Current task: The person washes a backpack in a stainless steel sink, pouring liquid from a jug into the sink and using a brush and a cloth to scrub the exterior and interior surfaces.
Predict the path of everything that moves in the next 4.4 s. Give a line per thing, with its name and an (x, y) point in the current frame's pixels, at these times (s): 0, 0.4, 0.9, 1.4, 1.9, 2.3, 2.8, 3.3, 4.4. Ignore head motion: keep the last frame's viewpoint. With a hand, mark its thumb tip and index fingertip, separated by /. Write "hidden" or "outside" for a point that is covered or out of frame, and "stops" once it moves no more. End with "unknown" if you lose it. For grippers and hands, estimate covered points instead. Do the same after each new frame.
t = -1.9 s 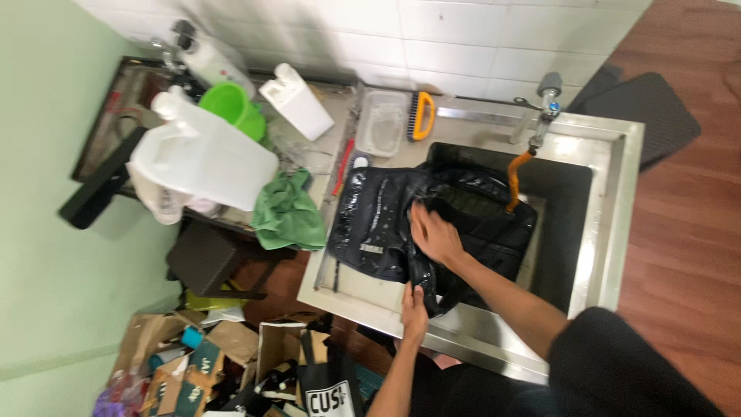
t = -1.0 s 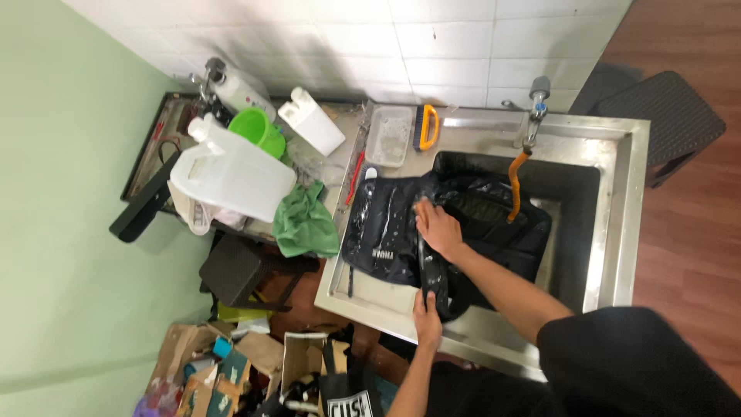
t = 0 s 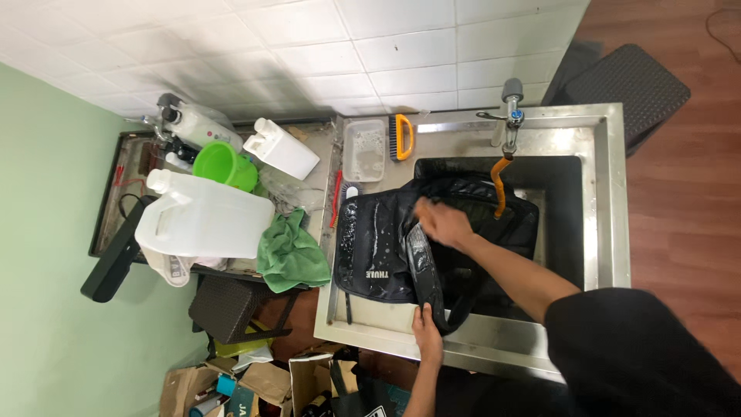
small white-bristled scrub brush: (424, 213) (411, 251) (449, 265) (430, 288) (444, 303) (435, 284) (461, 319) (478, 288) (446, 269)
left hand: (425, 305)/(433, 307) (432, 303)/(433, 298) (441, 304)/(438, 298) (437, 303)/(432, 291) (435, 302)/(431, 295) (436, 307)/(431, 292) (435, 300)/(439, 289) (469, 281)/(446, 272) (440, 260)/(456, 258)
right hand: (418, 227)/(410, 213) (411, 256)/(404, 249) (444, 267)/(445, 248) (428, 303)/(419, 286) (450, 311)/(445, 291) (428, 297)/(429, 289) (464, 332)/(461, 313) (493, 297)/(503, 273) (443, 279)/(452, 261)

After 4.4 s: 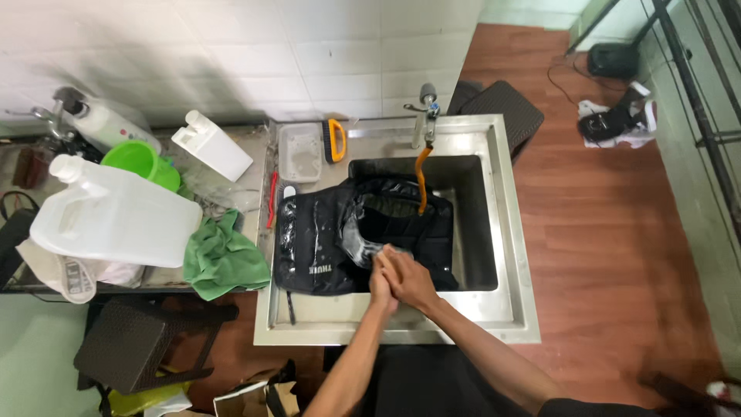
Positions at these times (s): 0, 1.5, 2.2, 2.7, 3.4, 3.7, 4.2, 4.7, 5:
small white-bristled scrub brush: (388, 257) (396, 251) (407, 250) (397, 236) (409, 246) (419, 244) (403, 245) (413, 250) (413, 248)
left hand: (380, 253)/(393, 253) (382, 240)/(393, 246) (364, 237)/(376, 247) (393, 232)/(382, 227) (371, 244)/(381, 249) (373, 247)/(383, 252) (376, 244)/(385, 251) (382, 241)/(385, 246) (387, 240)/(391, 246)
right hand: (387, 266)/(392, 250) (403, 257)/(390, 250) (406, 259)/(406, 240) (398, 248)/(402, 225) (415, 253)/(404, 235) (422, 253)/(416, 239) (407, 249)/(399, 237) (419, 255)/(410, 243) (417, 258)/(408, 244)

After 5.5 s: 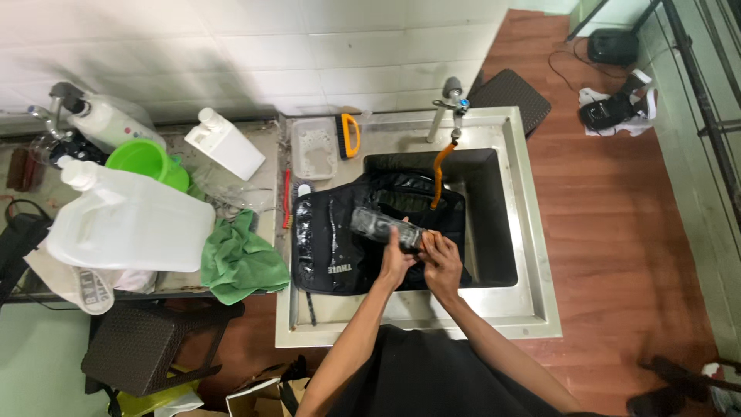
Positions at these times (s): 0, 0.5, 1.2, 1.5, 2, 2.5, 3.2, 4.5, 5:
black Thule backpack: (379, 233) (370, 232) (361, 227) (371, 235) (390, 224) (380, 228) (394, 214) hidden (409, 196)
small white-bristled scrub brush: (425, 242) (388, 238) (439, 263) (418, 248) (416, 257) (450, 241) (434, 214) (434, 218) (435, 208)
left hand: (402, 213)/(404, 227) (364, 224)/(392, 226) (353, 225)/(373, 231) (372, 254)/(387, 258) (428, 214)/(414, 202) (425, 248)/(423, 242) (423, 224)/(424, 223) unknown
right hand: (424, 249)/(425, 235) (397, 249)/(394, 239) (444, 257)/(450, 252) (426, 235)/(413, 236) (401, 262)/(421, 247) (463, 232)/(451, 227) (433, 218)/(431, 202) (439, 225)/(430, 209) (439, 215)/(426, 203)

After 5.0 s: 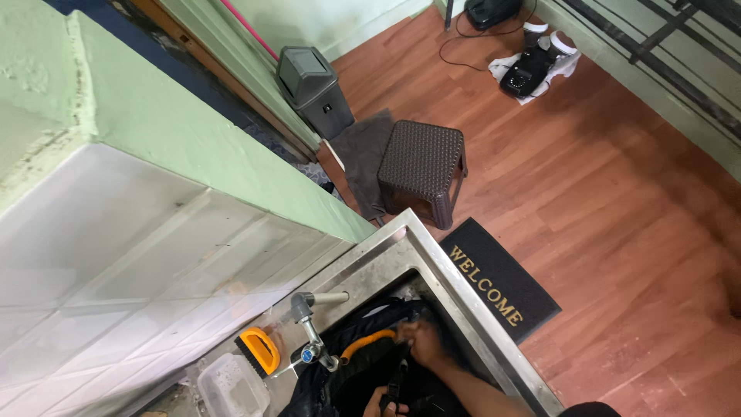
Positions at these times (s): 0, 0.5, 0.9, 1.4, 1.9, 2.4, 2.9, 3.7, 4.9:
black Thule backpack: (365, 365) (360, 380) (350, 415) outside (356, 414) outside outside outside outside
small white-bristled scrub brush: (406, 335) (397, 368) (403, 335) (398, 358) (415, 408) (439, 405) outside outside outside
left hand: (394, 394)/(398, 390) outside/(397, 415) (391, 407)/(396, 408) (388, 406)/(395, 406) outside/(383, 410) outside outside outside outside
right hand: (415, 340)/(394, 336) (393, 373)/(387, 372) (406, 339)/(398, 343) (401, 354)/(391, 356) (410, 403)/(400, 386) (433, 398)/(437, 379) outside outside outside/(440, 411)

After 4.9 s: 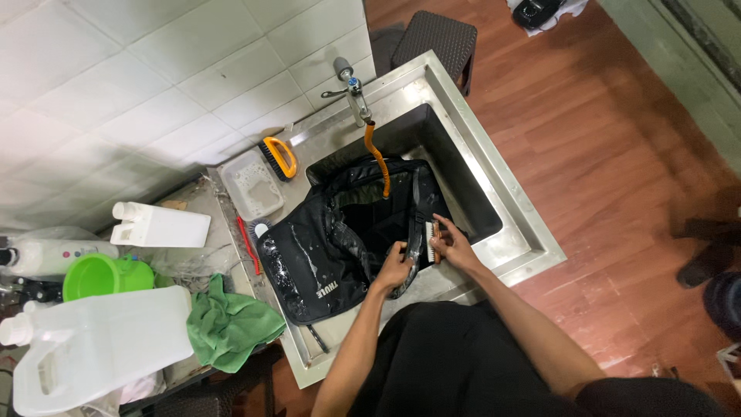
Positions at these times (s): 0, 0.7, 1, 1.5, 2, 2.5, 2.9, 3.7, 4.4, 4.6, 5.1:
black Thule backpack: (352, 239) (359, 240) (361, 234) (358, 240) (351, 242) (360, 235) (357, 236) (358, 226) (361, 225) (361, 227) (359, 233)
small white-bristled scrub brush: (432, 241) (407, 237) (414, 225) (429, 249) (411, 254) (417, 216) (412, 219) (416, 186) (427, 195) (424, 193) (427, 220)
left hand: (411, 258)/(408, 244) (406, 264)/(410, 246) (411, 263)/(419, 244) (411, 264)/(417, 245) (405, 265)/(407, 246) (408, 261)/(409, 240) (402, 265)/(404, 245) (403, 265)/(402, 246) (412, 260)/(411, 241) (413, 260)/(411, 242) (417, 216)/(422, 229)
right hand: (428, 238)/(434, 213) (405, 241)/(404, 221) (414, 234)/(413, 216) (421, 243)/(422, 233) (413, 245)/(420, 246) (412, 224)/(420, 216) (410, 225)/(408, 215) (414, 193)/(409, 182) (422, 183)/(425, 179) (417, 204)/(426, 183) (421, 234)/(426, 207)

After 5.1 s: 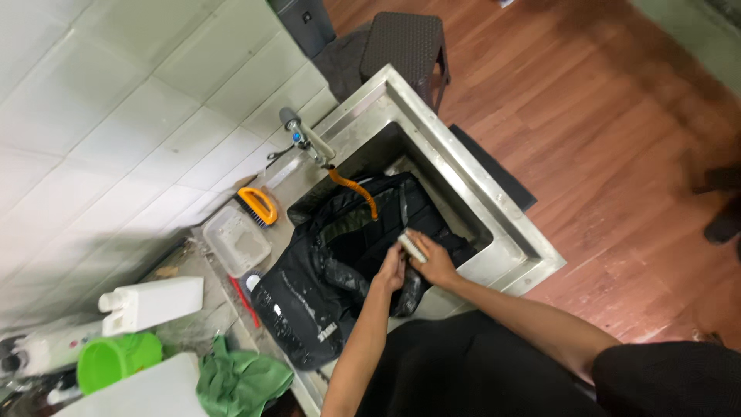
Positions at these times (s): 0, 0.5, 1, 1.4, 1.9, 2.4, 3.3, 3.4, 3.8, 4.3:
small white-bristled scrub brush: (411, 247) (396, 235) (395, 241) (409, 229) (398, 253) (397, 253) (418, 216) (414, 208) (396, 240) (402, 231)
chrome faucet lever handle: (279, 153) (279, 153) (279, 153) (279, 153) (279, 153) (279, 153) (279, 153) (279, 153) (279, 153) (316, 202)
left hand: (405, 238)/(413, 249) (415, 255)/(407, 251) (406, 263)/(398, 254) (404, 267)/(401, 255) (404, 274)/(400, 259) (405, 275)/(405, 265) (401, 276)/(398, 266) (405, 285)/(396, 266) (303, 190)/(275, 179) (322, 203)/(316, 188)
right hand: (407, 262)/(408, 232) (397, 232)/(395, 229) (399, 243)/(391, 233) (416, 241)/(403, 222) (410, 269)/(397, 262) (419, 265)/(399, 254) (417, 216)/(418, 199) (415, 205)/(420, 190) (391, 235)/(398, 223) (402, 219)/(403, 219)

